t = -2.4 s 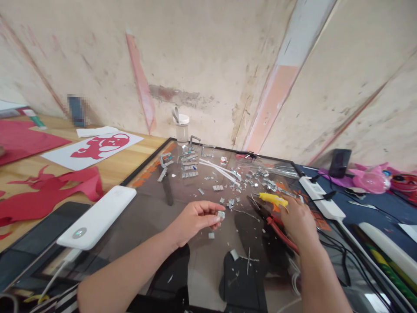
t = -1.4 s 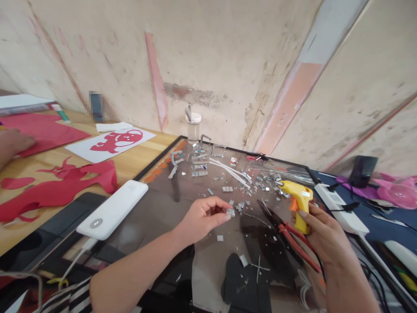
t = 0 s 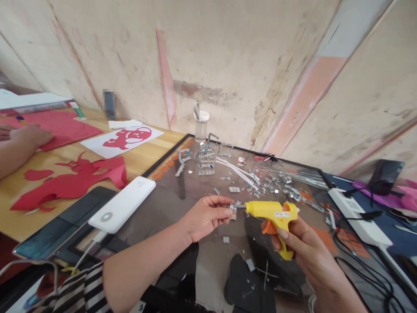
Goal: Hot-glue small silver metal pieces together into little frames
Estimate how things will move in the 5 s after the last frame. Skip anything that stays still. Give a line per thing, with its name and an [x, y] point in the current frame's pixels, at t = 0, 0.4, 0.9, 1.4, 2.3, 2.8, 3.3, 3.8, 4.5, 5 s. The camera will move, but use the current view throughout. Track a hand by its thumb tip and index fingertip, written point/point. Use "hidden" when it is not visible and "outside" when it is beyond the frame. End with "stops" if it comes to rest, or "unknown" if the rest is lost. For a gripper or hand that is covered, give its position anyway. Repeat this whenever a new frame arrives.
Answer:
small silver metal piece: [233, 208] [233, 207] [233, 207] [233, 206] [228, 199] [231, 204] stops
left hand: [233, 213]/[232, 204] [233, 212]/[232, 203] [233, 210]/[232, 204] [233, 210]/[232, 204] [226, 202]/[227, 197] [228, 205]/[232, 204] [230, 211]/[230, 207] [230, 208]/[231, 208] [229, 210]/[230, 210] [227, 207]/[233, 211]
right hand: [279, 228]/[273, 223] [279, 228]/[274, 224] [280, 229]/[274, 224] [280, 229]/[273, 224] [287, 230]/[280, 228] [277, 225]/[270, 224] stops

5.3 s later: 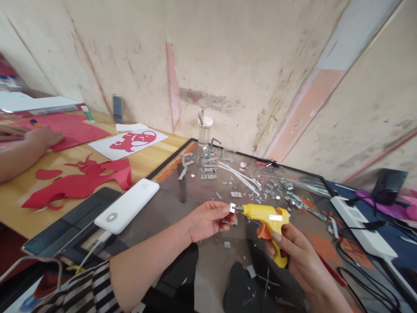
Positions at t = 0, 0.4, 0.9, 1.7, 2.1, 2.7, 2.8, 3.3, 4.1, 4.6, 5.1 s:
yellow hot glue gun: [270, 220] [273, 220] [272, 221] [271, 222] [271, 221] [270, 222] [270, 222] [272, 222] [272, 224] [275, 224] [286, 222]
small silver metal piece: [233, 208] [231, 211] [230, 210] [230, 209] [231, 212] [231, 210] [232, 210] [232, 213] [230, 213] [232, 212] [234, 220]
right hand: [273, 231]/[267, 229] [275, 231]/[269, 229] [274, 232]/[267, 231] [273, 231]/[267, 228] [274, 231]/[267, 228] [272, 233]/[266, 233] [272, 233]/[267, 234] [275, 235]/[270, 238] [277, 235]/[270, 236] [279, 234]/[272, 232] [288, 234]/[282, 231]

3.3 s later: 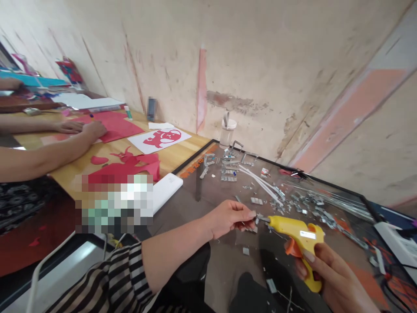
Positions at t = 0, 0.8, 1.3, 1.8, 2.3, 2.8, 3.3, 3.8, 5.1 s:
yellow hot glue gun: [301, 237] [301, 238] [305, 239] [319, 240] [318, 237] [318, 248] [294, 251] [292, 252] [416, 248]
small silver metal piece: [257, 218] [255, 219] [256, 218] [258, 226] [259, 251] [248, 249] [251, 248] [251, 246] [239, 231]
left hand: [257, 214]/[252, 221] [255, 215]/[250, 217] [256, 215]/[249, 217] [259, 221]/[253, 222] [263, 249]/[260, 252] [248, 260]/[247, 241] [250, 253]/[246, 246] [252, 252]/[249, 244] [234, 226]/[236, 229]
right hand: [305, 251]/[297, 253] [307, 251]/[297, 251] [311, 251]/[300, 247] [322, 253]/[313, 249] [321, 249]/[315, 251] [322, 262]/[314, 250] [303, 270]/[295, 254] [302, 271]/[296, 257] [414, 260]/[416, 258]

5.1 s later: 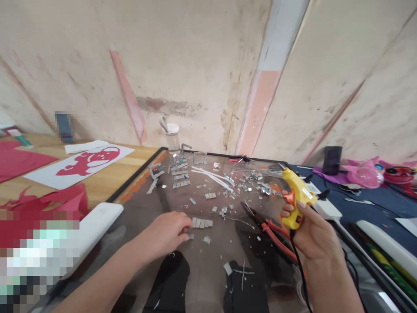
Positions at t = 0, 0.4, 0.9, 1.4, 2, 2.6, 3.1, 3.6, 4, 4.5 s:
yellow hot glue gun: [298, 193] [307, 194] [319, 192] [333, 194] [330, 196] [325, 195] [324, 195] [320, 195] stops
left hand: [185, 234]/[189, 235] [212, 203]/[212, 208] [254, 184]/[255, 185] [253, 192]/[255, 191] [264, 179]/[267, 180] [257, 187]/[261, 186] [256, 182]/[259, 181] [248, 180]/[254, 180] [251, 190]/[257, 189] [252, 190]/[254, 189]
right hand: [297, 202]/[300, 199] [307, 204]/[307, 198] [323, 205]/[320, 197] [334, 206]/[333, 198] [334, 205]/[328, 196] [328, 204]/[324, 199] [328, 205]/[324, 199] [325, 205]/[322, 199] [326, 204]/[320, 197] [320, 205]/[318, 196]

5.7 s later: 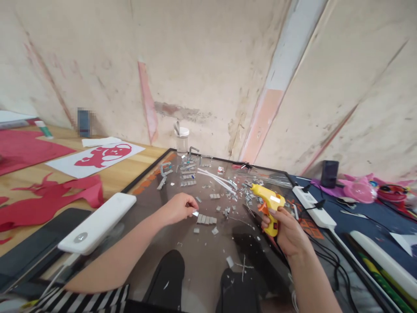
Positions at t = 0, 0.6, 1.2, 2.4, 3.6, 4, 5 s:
yellow hot glue gun: [270, 203] [258, 207] [253, 209] [246, 222] [232, 234] stops
small silver metal piece: [195, 214] [192, 229] [191, 231] [199, 240] stops
left hand: [195, 211]/[197, 212] [191, 227]/[194, 226] [188, 229]/[191, 227] [199, 248]/[204, 240] [196, 245]/[199, 242] stops
right hand: [271, 210]/[269, 206] [256, 215]/[255, 211] [252, 218]/[250, 212] [247, 234]/[245, 225] [238, 247]/[234, 242] [236, 246]/[232, 241] [234, 247]/[232, 244]

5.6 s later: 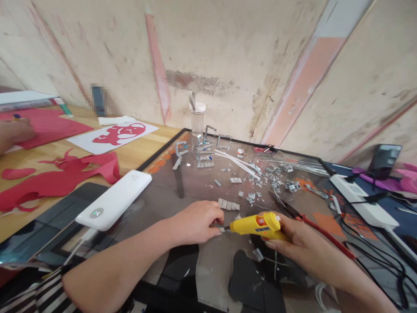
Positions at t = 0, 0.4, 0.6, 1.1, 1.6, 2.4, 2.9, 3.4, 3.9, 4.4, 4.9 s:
yellow hot glue gun: [260, 225] [260, 226] [260, 226] [261, 226] [261, 226] [285, 209] [316, 207] [314, 215] stops
right hand: [268, 241]/[261, 235] [269, 245]/[260, 235] [269, 243]/[261, 235] [270, 244]/[262, 234] [269, 243]/[262, 236] [286, 220]/[283, 215] [310, 209]/[316, 219] unknown

